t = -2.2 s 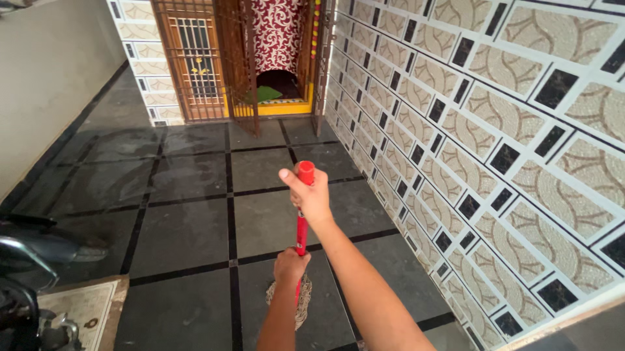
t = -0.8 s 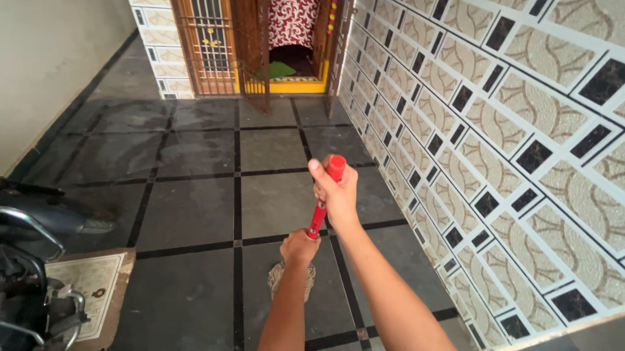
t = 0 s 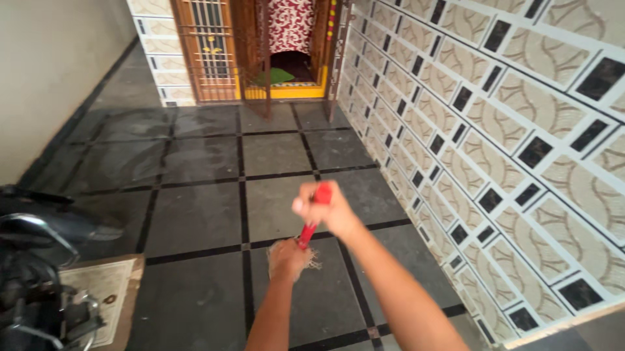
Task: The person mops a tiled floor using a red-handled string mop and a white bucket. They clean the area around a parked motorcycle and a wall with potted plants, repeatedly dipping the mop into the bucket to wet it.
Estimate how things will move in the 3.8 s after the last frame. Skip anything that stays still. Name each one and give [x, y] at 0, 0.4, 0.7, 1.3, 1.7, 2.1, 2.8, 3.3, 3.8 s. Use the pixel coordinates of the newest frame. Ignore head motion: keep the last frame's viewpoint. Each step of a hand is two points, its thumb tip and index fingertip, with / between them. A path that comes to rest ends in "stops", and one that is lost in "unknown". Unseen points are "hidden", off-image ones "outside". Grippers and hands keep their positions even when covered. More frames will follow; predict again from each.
red-handled string mop: [304, 241] [289, 239] [280, 248] [268, 244] [231, 250] [203, 247] [171, 241] [166, 236] [162, 228]
left hand: [308, 249]/[300, 248] [298, 244]/[288, 240] [284, 255]/[273, 250] [277, 250]/[267, 250] [240, 255]/[231, 253] [216, 254]/[201, 256] [198, 246]/[193, 249] [194, 244]/[186, 242] [189, 235]/[182, 234]
right hand: [295, 205]/[311, 214] [286, 161]/[302, 179] [272, 237]/[282, 244] [262, 171]/[284, 183] [208, 232]/[219, 237] [148, 261]/[171, 255] [110, 186]/[141, 191] [101, 174]/[132, 180] [101, 178]/[130, 192]

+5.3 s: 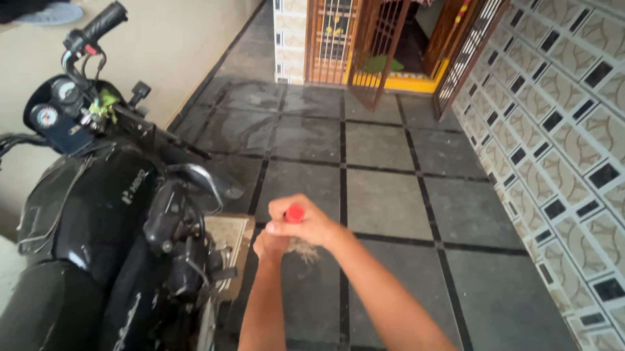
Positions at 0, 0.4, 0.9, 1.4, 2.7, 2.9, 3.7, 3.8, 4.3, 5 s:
red-handled string mop: [294, 229] [281, 243] [299, 278] [319, 303] [438, 337] [496, 345] outside outside outside outside
left hand: [289, 224]/[279, 229] [289, 246]/[277, 244] [297, 274]/[284, 273] [319, 295]/[304, 288] [417, 315]/[402, 307] [470, 324]/[454, 314] outside outside outside outside
right hand: [269, 228]/[291, 223] [274, 214]/[300, 211] [322, 231]/[345, 228] [340, 246]/[355, 250] [504, 342]/[543, 350] outside outside outside outside outside

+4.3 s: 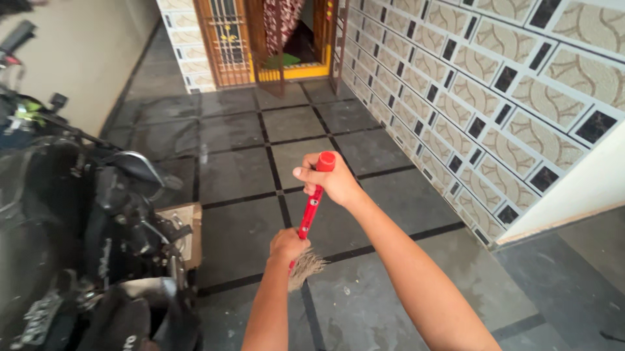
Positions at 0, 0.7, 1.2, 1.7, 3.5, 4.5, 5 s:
red-handled string mop: [304, 231] [287, 261] [353, 327] outside outside hidden hidden
left hand: [306, 242]/[304, 237] [297, 272]/[289, 268] [349, 320]/[337, 309] outside outside outside unknown
right hand: [295, 173]/[312, 182] [259, 176]/[281, 188] [370, 247]/[396, 259] [474, 326]/[511, 343] unknown

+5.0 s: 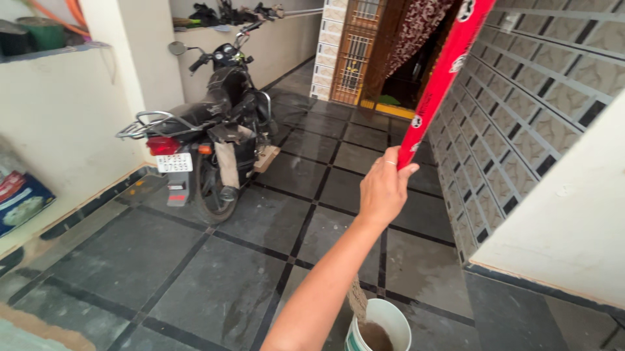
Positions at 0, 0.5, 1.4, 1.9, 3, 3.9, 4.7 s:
red-handled string mop: [406, 154] [278, 170] [162, 202] [150, 205] [94, 131] [97, 103] [130, 96]
left hand: [415, 164]/[402, 150] [285, 183]/[273, 172] [180, 209]/[171, 212] [155, 209]/[148, 211] [110, 139]/[107, 143] [116, 108]/[111, 113] [148, 108]/[139, 102]

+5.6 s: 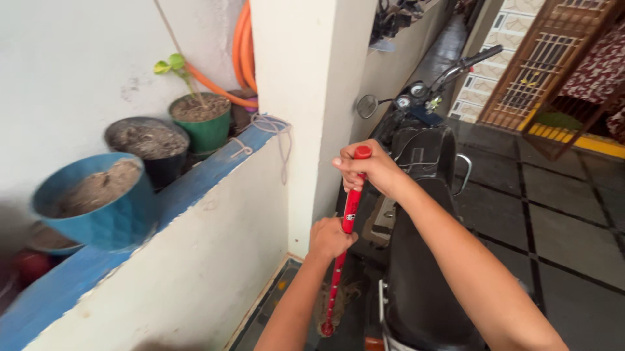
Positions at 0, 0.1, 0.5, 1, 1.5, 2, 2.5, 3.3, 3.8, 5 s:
red-handled string mop: [345, 237] [349, 232] [358, 213] [352, 204] [330, 217] [307, 259] [337, 250] [324, 277] [312, 286] [276, 314]
left hand: [355, 236]/[347, 232] [358, 231]/[350, 228] [361, 218]/[351, 217] [364, 214]/[354, 206] [350, 212]/[334, 226] [323, 253]/[309, 271] [340, 247]/[327, 251] [318, 259]/[315, 259] [303, 264]/[294, 253] [275, 310]/[258, 312]
right hand: [336, 165]/[360, 173] [340, 159]/[365, 169] [344, 180]/[356, 190] [338, 201]/[348, 203] [323, 162]/[335, 171] [303, 173]/[318, 189] [341, 184]/[359, 200] [292, 208]/[305, 209] [286, 263]/[298, 257] [285, 238]/[289, 244]

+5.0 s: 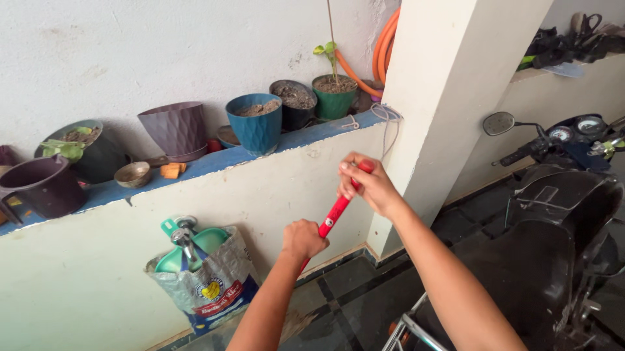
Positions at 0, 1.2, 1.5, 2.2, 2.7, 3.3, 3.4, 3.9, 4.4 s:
red-handled string mop: [323, 231] [334, 249] [282, 284] outside outside outside outside outside [302, 343]
left hand: [327, 242]/[316, 239] [340, 252]/[336, 248] [296, 282]/[291, 275] outside outside outside [282, 350]/[263, 348] [255, 319]/[239, 333] [325, 310]/[304, 298]
right hand: [344, 166]/[346, 174] [317, 228]/[330, 235] [254, 272]/[267, 277] outside outside [268, 257]/[276, 284] [275, 242]/[283, 268] outside outside

